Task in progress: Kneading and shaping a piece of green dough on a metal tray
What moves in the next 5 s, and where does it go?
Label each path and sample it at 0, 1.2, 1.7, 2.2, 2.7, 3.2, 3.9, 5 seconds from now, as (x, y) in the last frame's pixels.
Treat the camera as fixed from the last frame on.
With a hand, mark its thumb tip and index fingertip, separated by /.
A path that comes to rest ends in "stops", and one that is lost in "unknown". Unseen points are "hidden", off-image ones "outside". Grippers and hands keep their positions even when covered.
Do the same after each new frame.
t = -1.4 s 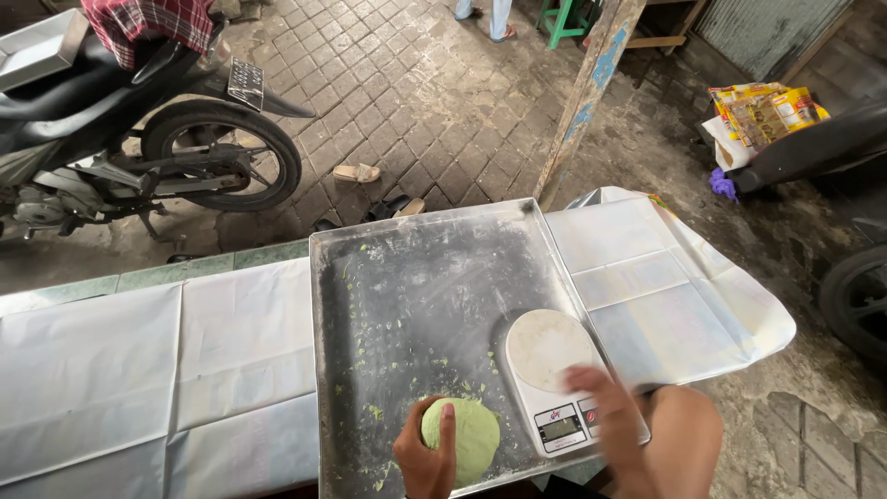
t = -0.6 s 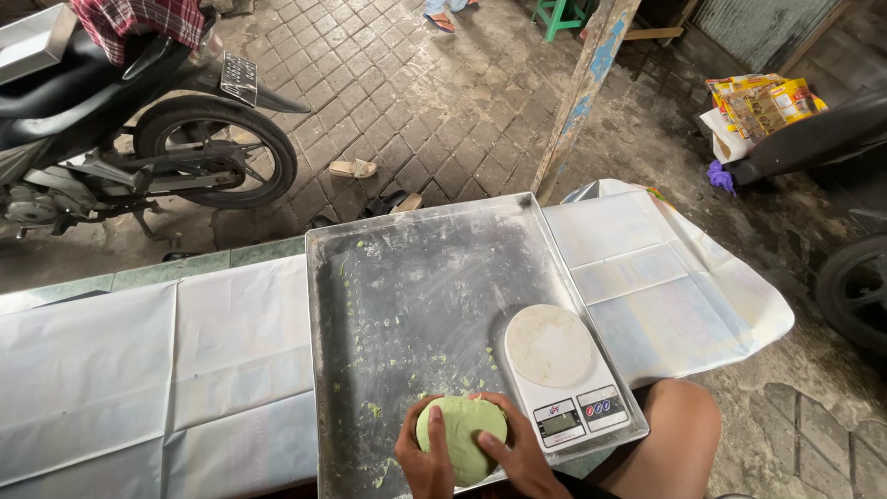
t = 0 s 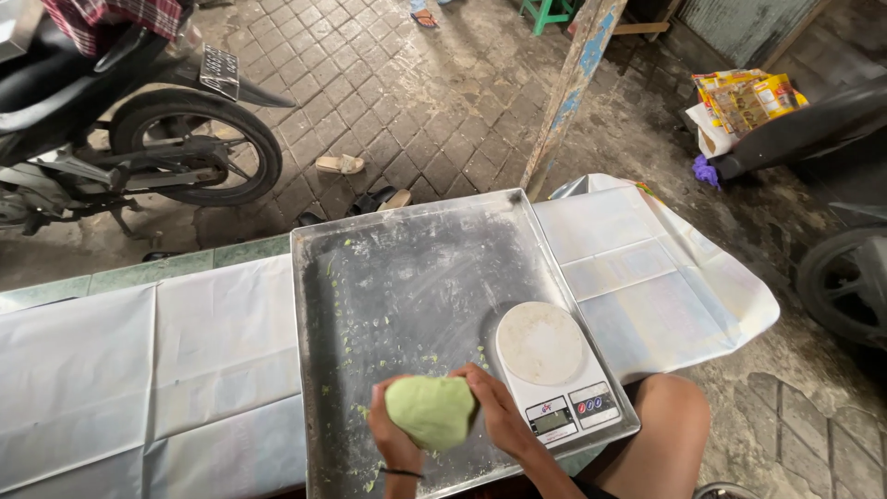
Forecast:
green dough ball: (431, 410) (420, 415) (452, 424) (475, 414) (459, 419) (414, 420) (447, 433) (431, 395)
left hand: (375, 393)/(409, 381) (363, 401)/(393, 389) (410, 392)/(440, 405) (410, 382)/(449, 363) (405, 431)/(445, 389) (411, 449)/(375, 403) (462, 423)/(444, 395) (419, 396)/(427, 379)
right hand: (473, 376)/(449, 388) (464, 397)/(446, 380) (469, 400)/(462, 401) (498, 395)/(497, 407) (478, 427)/(490, 427) (476, 390)/(466, 349) (470, 397)/(477, 415) (436, 375)/(427, 363)

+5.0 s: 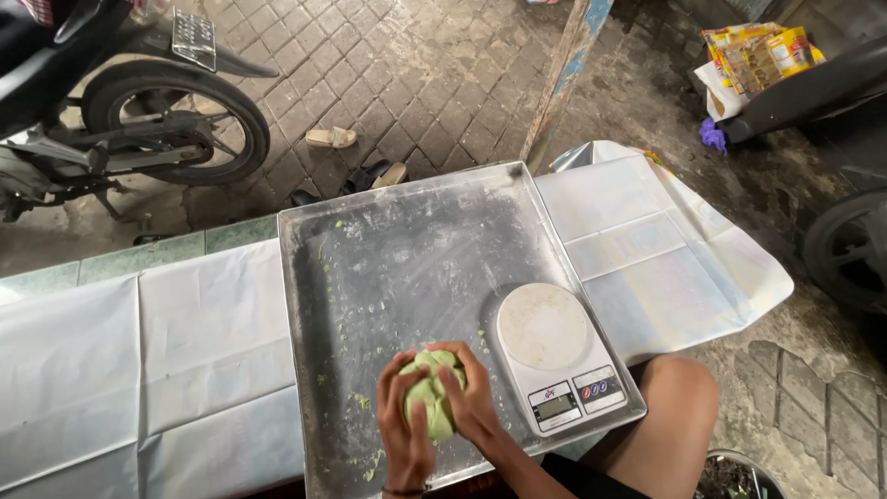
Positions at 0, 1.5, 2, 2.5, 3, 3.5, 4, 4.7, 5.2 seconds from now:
green dough ball: (432, 391) (437, 380) (522, 365) (513, 371) (509, 372) (485, 390) (487, 388) (475, 414) (455, 426)
left hand: (420, 394)/(428, 373) (390, 375)/(406, 349) (461, 420)/(460, 379) (420, 418)/(408, 398) (400, 414)/(395, 403) (397, 418)/(394, 409) (401, 426)/(401, 412) (429, 408)/(428, 398) (462, 445)/(435, 382)
right hand: (437, 371)/(427, 355) (446, 333)/(446, 337) (495, 336)/(492, 336) (517, 326)/(509, 315) (523, 330)/(513, 317) (488, 340)/(487, 341) (488, 340)/(490, 340) (477, 358)/(480, 356) (477, 373)/(471, 373)

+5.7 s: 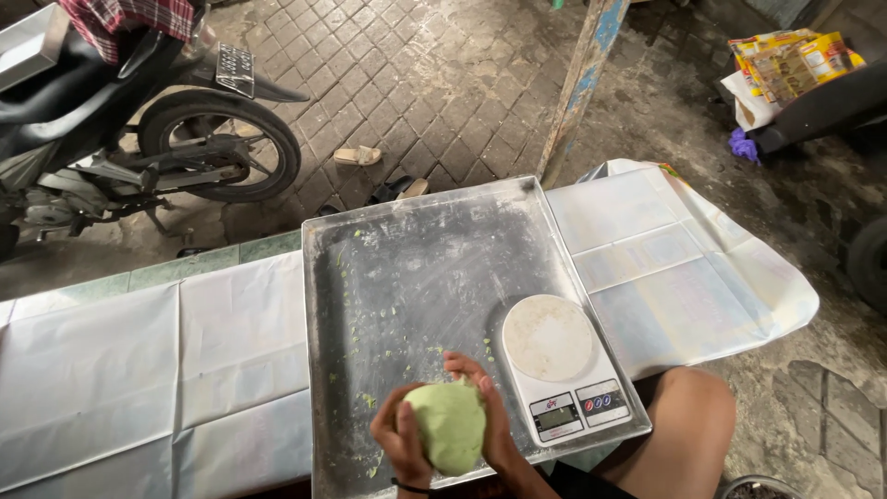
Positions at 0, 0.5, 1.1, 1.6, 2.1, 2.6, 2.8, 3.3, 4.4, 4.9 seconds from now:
green dough ball: (446, 426) (451, 416) (473, 398) (433, 398) (443, 417) (416, 400) (411, 362) (417, 382) (402, 395) (443, 393)
left hand: (408, 403)/(426, 390) (432, 399)/(435, 380) (430, 401)/(429, 365) (427, 436)/(403, 365) (463, 424)/(443, 374) (437, 390)/(416, 376) (442, 357)/(412, 345) (384, 363)/(385, 340) (371, 414)/(397, 375) (463, 418)/(419, 362)
right hand: (486, 379)/(452, 367) (465, 423)/(452, 390) (478, 408)/(487, 398) (447, 446)/(470, 369) (457, 394)/(453, 386) (430, 360)/(435, 357) (427, 322)/(431, 302) (414, 348)/(413, 349) (413, 388)/(406, 372) (483, 376)/(455, 363)

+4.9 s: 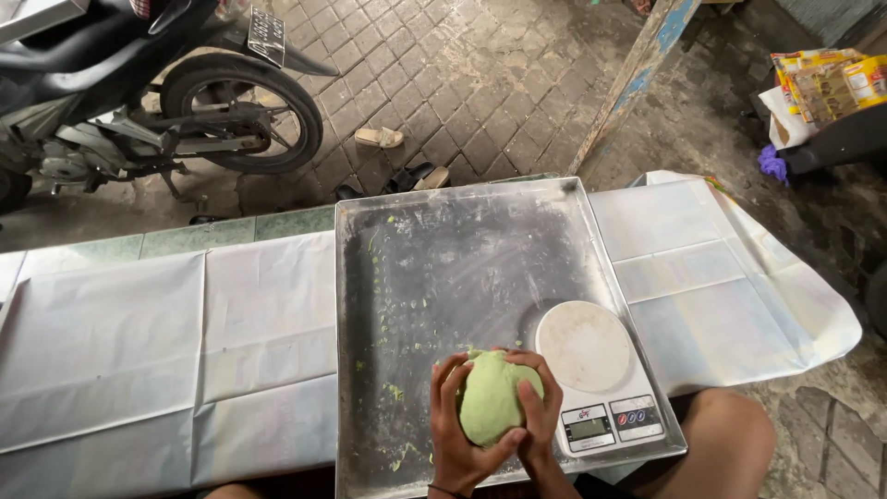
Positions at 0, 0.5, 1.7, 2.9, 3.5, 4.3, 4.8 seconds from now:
green dough ball: (496, 398) (504, 420) (460, 375) (476, 359) (458, 341) (472, 355) (488, 352)
left hand: (520, 428)/(472, 364) (533, 444)/(496, 396) (423, 360)/(447, 335) (445, 341)/(444, 321) (454, 334)/(443, 324) (460, 341)/(467, 346) (449, 343)/(474, 314)
right hand: (540, 386)/(506, 367) (533, 390)/(510, 401) (487, 324)/(477, 317) (505, 329)/(493, 320) (457, 339)/(472, 308) (484, 324)/(490, 347) (539, 342)/(520, 337)

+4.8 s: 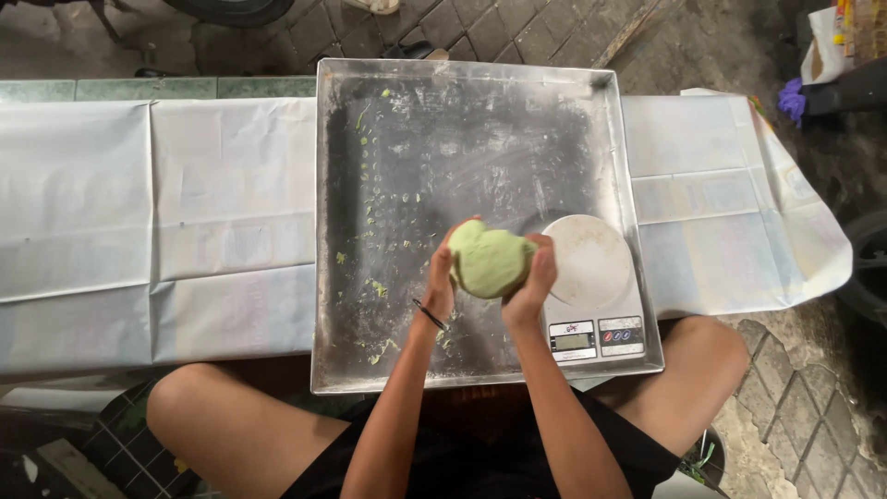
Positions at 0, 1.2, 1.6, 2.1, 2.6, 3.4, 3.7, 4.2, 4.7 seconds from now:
green dough ball: (489, 259) (454, 266) (451, 258) (427, 272) (453, 266) (444, 262) (424, 241) stops
left hand: (444, 245)/(472, 216) (461, 238)/(456, 259) (441, 226)/(431, 191) (401, 266)/(398, 213) (405, 279)/(408, 255) (416, 244)/(430, 233) (404, 234)/(401, 219) (421, 282)/(426, 268) (393, 265)/(387, 248)
right hand: (546, 253)/(523, 245) (471, 244)/(472, 269) (478, 236)/(444, 219) (419, 258)/(404, 253) (472, 227)/(468, 244) (460, 254)/(461, 237) (472, 242)/(481, 223) (449, 266)/(453, 245) (401, 280)/(406, 215)

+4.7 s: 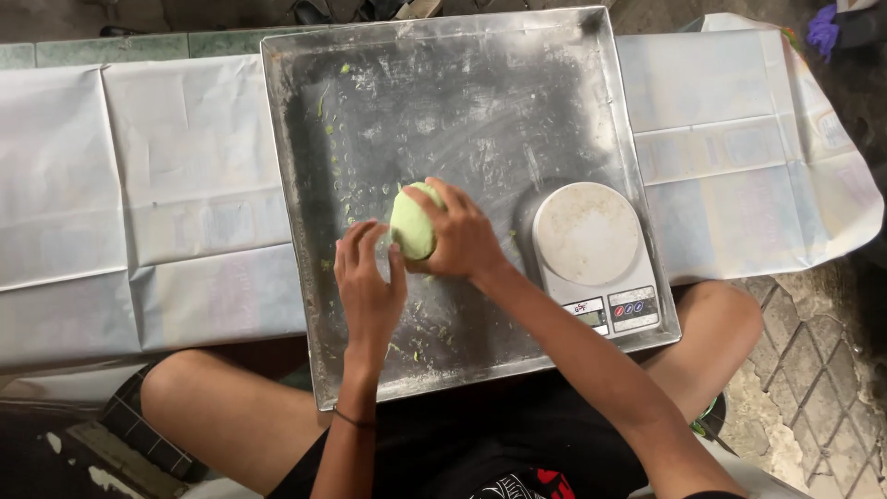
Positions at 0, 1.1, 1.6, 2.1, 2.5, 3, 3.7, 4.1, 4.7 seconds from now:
green dough ball: (420, 222) (449, 234) (442, 232) (444, 245) (445, 245) (474, 217) (461, 288) (446, 291) (443, 271)
left hand: (393, 246)/(386, 228) (435, 290)/(434, 273) (428, 280)/(426, 271) (424, 281)/(424, 275) (418, 284)/(420, 281) (409, 280)/(406, 269) (487, 339)/(483, 307) (481, 310)/(469, 310) (401, 256)/(417, 242)
right hand: (403, 259)/(405, 187) (436, 240)/(454, 185) (428, 260)/(441, 196) (436, 274)/(454, 209) (438, 272)/(456, 207) (477, 211)/(491, 169) (532, 259)/(427, 257) (489, 257)/(485, 240) (426, 305)/(444, 277)

